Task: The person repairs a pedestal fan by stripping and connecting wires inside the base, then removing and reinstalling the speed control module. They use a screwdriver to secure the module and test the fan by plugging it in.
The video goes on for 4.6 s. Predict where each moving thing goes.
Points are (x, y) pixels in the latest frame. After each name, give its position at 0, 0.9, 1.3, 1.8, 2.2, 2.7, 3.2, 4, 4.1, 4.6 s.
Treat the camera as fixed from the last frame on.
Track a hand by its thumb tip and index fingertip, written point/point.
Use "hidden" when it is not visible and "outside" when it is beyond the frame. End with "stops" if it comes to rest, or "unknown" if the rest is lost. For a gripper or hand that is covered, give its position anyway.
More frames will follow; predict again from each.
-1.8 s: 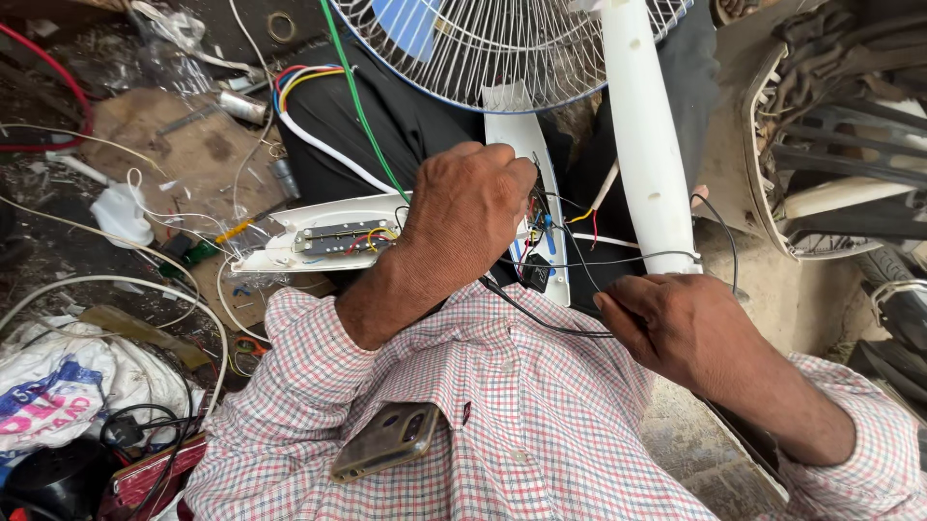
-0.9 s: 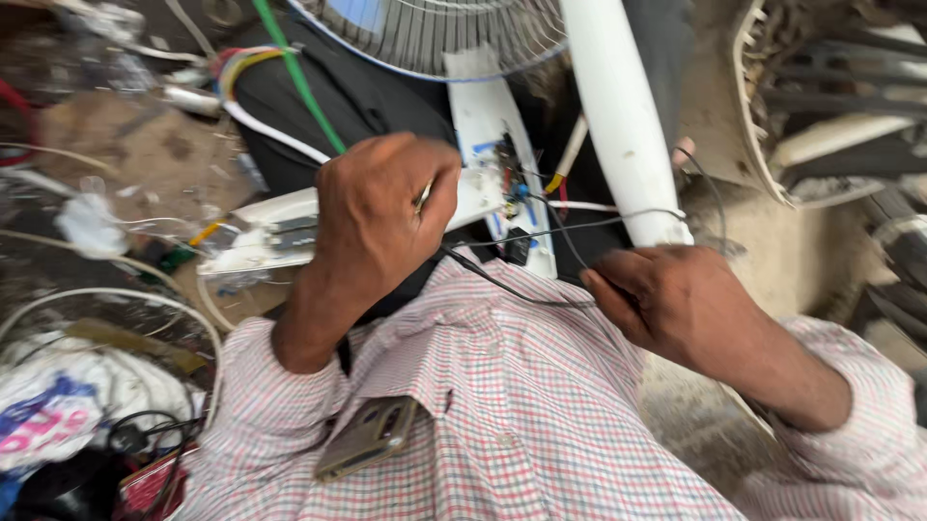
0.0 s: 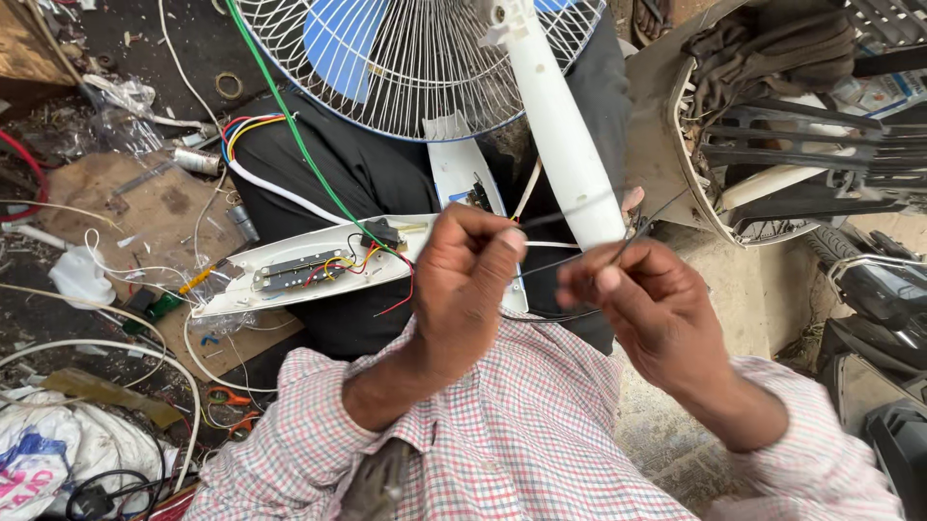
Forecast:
black test lead wire: (543, 220) (649, 223) (626, 226) (465, 186) (467, 214) (471, 222) (461, 225) (462, 230) stops
black test lead wire with red tape: (630, 243) (566, 280) (555, 238) (563, 218) (530, 280) (531, 282) (549, 280) (547, 280) stops
right hand: (612, 276)/(601, 276) (634, 250)/(617, 250) (607, 255)/(594, 249) (566, 265)/(557, 270) (546, 297)/(548, 300) (552, 313)/(556, 312) (569, 310)/(572, 309) (567, 314)/(569, 309) (568, 316)/(572, 312) (568, 322)/(569, 321)

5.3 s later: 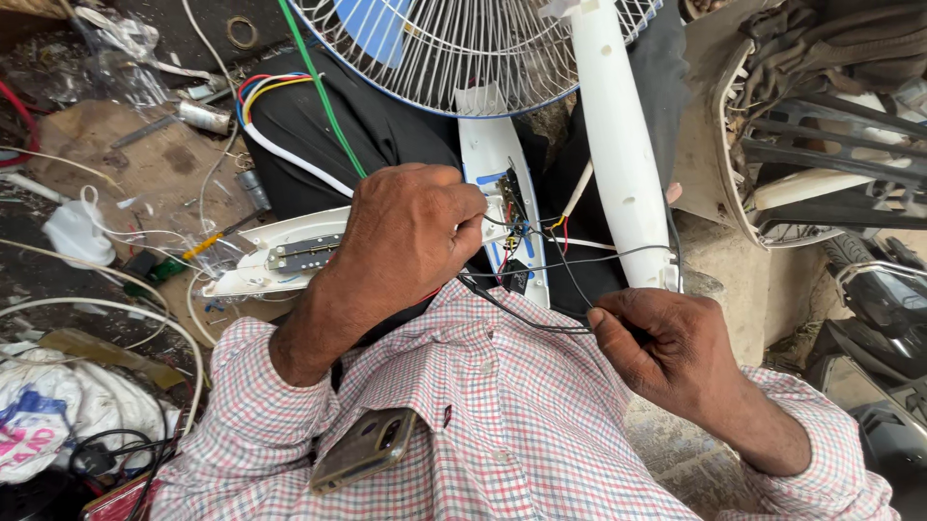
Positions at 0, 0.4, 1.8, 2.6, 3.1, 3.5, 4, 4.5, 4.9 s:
black test lead wire: (492, 220) (453, 235) (472, 238) (486, 240) (477, 237) (468, 234) (464, 230) (478, 254) (555, 281)
black test lead wire with red tape: (572, 278) (596, 291) (476, 242) (486, 247) (479, 249) (478, 250) (477, 243) (491, 274) (587, 294)
cream cable with yellow and red wires: (577, 192) (577, 192) (588, 181) (559, 211) (561, 226) (553, 222) (584, 182) (574, 184) (574, 184)
left hand: (477, 217)/(461, 220) (445, 276)/(447, 269) (458, 287)/(468, 281) (467, 288)/(476, 281) (460, 290)/(466, 280) (453, 291)/(460, 279) (449, 290)/(456, 280) (468, 288)/(475, 282) (538, 316)/(528, 310)
right hand: (597, 320)/(598, 314) (600, 342)/(589, 341) (562, 217)/(556, 206) (584, 230)/(568, 206) (587, 233)/(567, 216) (583, 231)/(561, 213) (587, 227)/(571, 227) (586, 242)/(581, 230) (546, 308)/(538, 308)

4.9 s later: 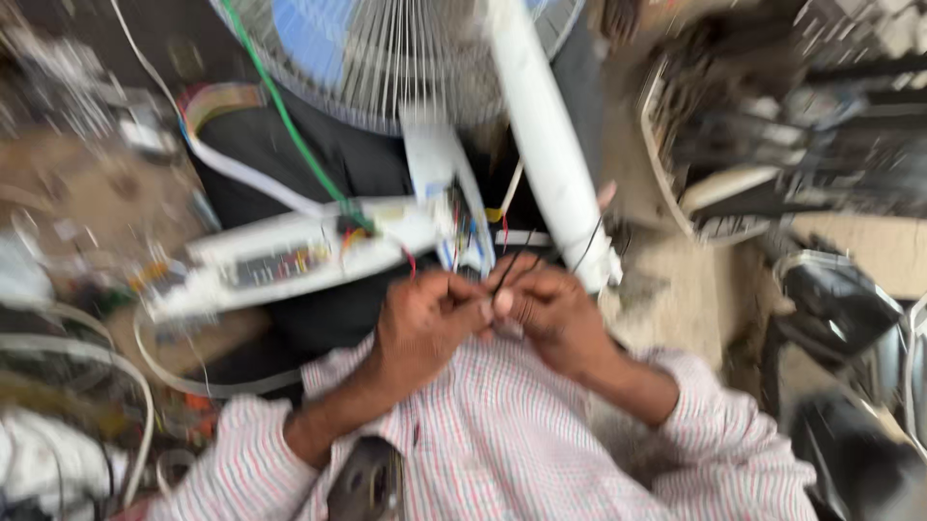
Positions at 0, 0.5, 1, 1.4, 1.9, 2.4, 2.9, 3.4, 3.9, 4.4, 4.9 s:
black test lead wire: (504, 275) (602, 187) (617, 171) (623, 166) (568, 190) (457, 254) (406, 226) (428, 164) stops
black test lead wire with red tape: (524, 272) (611, 160) (634, 172) (630, 175) (616, 194) (646, 161) stops
cream cable with yellow and red wires: (511, 191) (511, 191) (511, 191) (511, 191) (511, 191) (511, 191) (511, 191) (533, 171) (572, 163) (571, 167) (577, 182)
left hand: (490, 309)/(482, 306) (276, 41)/(256, 1) outside outside outside (195, 27)/(170, 13) (392, 185)/(391, 173) (467, 246)/(474, 228) (549, 184)/(547, 172) (551, 179)/(541, 183) (543, 182)/(532, 184)
right hand: (498, 301)/(491, 303) (584, 199)/(574, 211) (621, 204)/(607, 213) (601, 202)/(587, 221) (553, 231)/(549, 243) (478, 300)/(466, 262) (517, 242)/(511, 219) (537, 185)/(541, 182) (569, 176)/(569, 173) (571, 180)/(570, 180) (569, 193)/(571, 188)

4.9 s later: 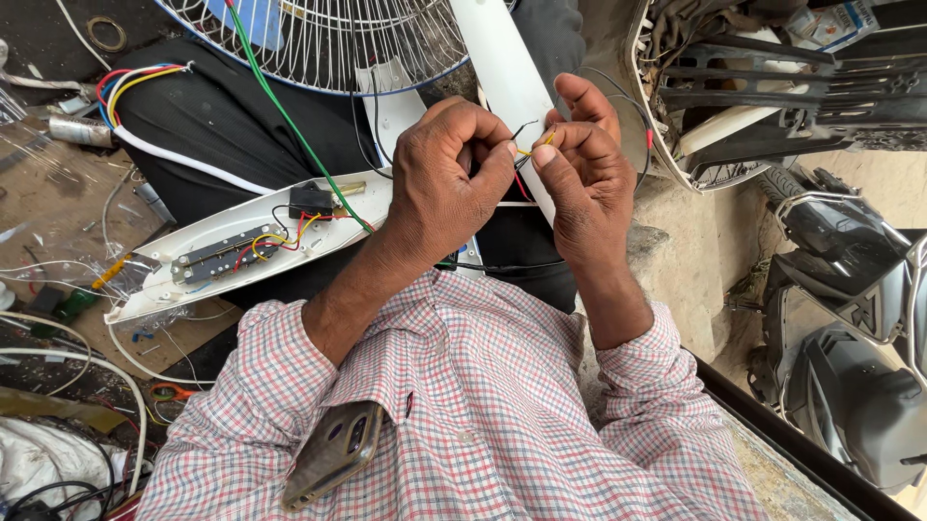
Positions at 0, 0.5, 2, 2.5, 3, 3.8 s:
white fan switch housing: (261, 243) (261, 243) (261, 243) (261, 243) (261, 243) (283, 228)
cream cable with yellow and red wires: (542, 140) (522, 156) (467, 126) stops
right hand: (537, 153)/(539, 147) (544, 159)/(549, 152) (562, 149)/(571, 141) (578, 137)/(588, 127) (552, 161)/(563, 145) (408, 264)/(399, 237)

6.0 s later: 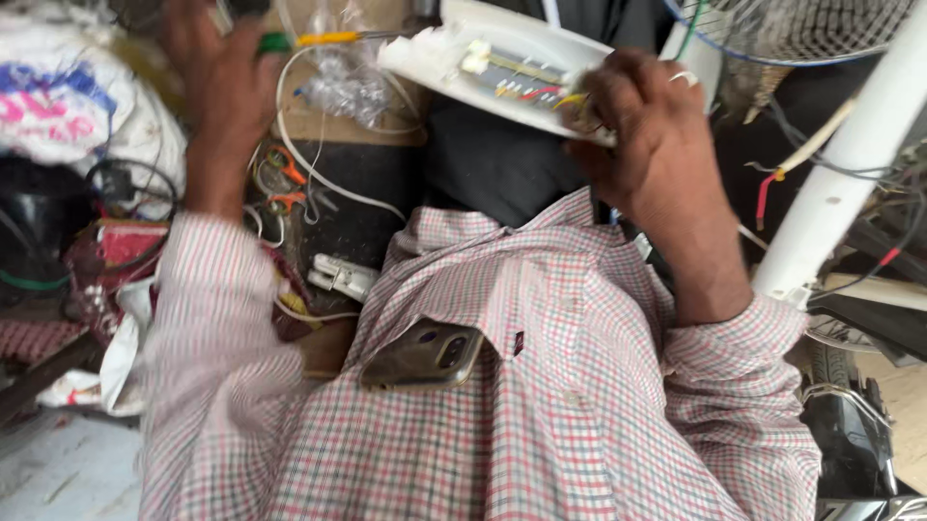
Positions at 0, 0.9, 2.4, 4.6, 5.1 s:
white fan switch housing: (536, 80) (541, 75) (498, 32) (561, 76) (561, 76)
green and yellow screwdriver: (294, 41) (232, 100) (223, 112) hidden hidden
right hand: (571, 154)/(598, 80) (525, 164)/(567, 54) (509, 111)/outside (640, 256)/(619, 187) (609, 223)/(616, 143)

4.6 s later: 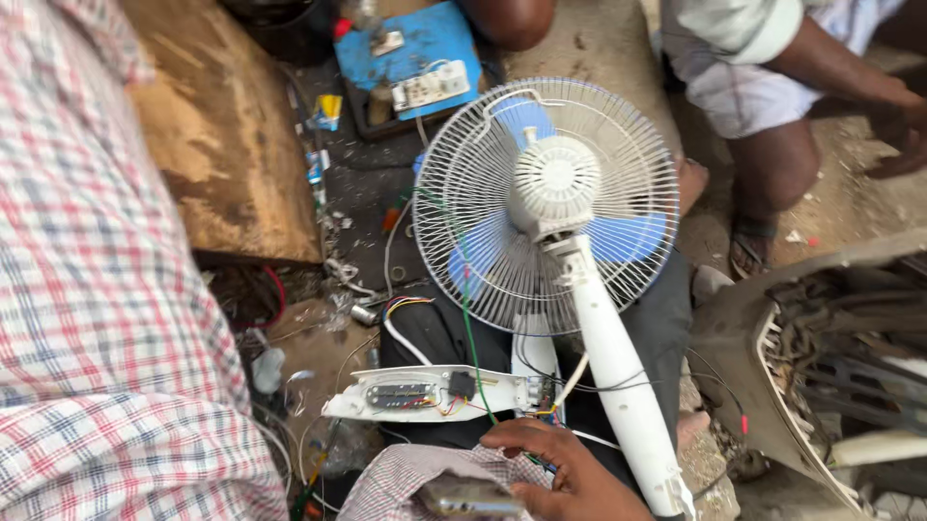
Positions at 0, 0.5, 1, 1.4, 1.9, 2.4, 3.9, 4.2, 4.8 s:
white fan switch housing: (432, 394) (432, 394) (424, 404) (427, 402) (433, 401) (438, 400) (426, 404) (435, 402) (412, 405)
blue-handled screwdriver: hidden hidden hidden hidden hidden (418, 407) hidden hidden (317, 408)
right hand: (520, 492)/(495, 445) (479, 475)/(473, 421) (448, 438)/(442, 362) (449, 445)/(445, 370) (449, 445)/(449, 369) (448, 448)/(449, 368) (446, 443)/(439, 373) (450, 443)/(442, 373) (451, 427)/(449, 384)

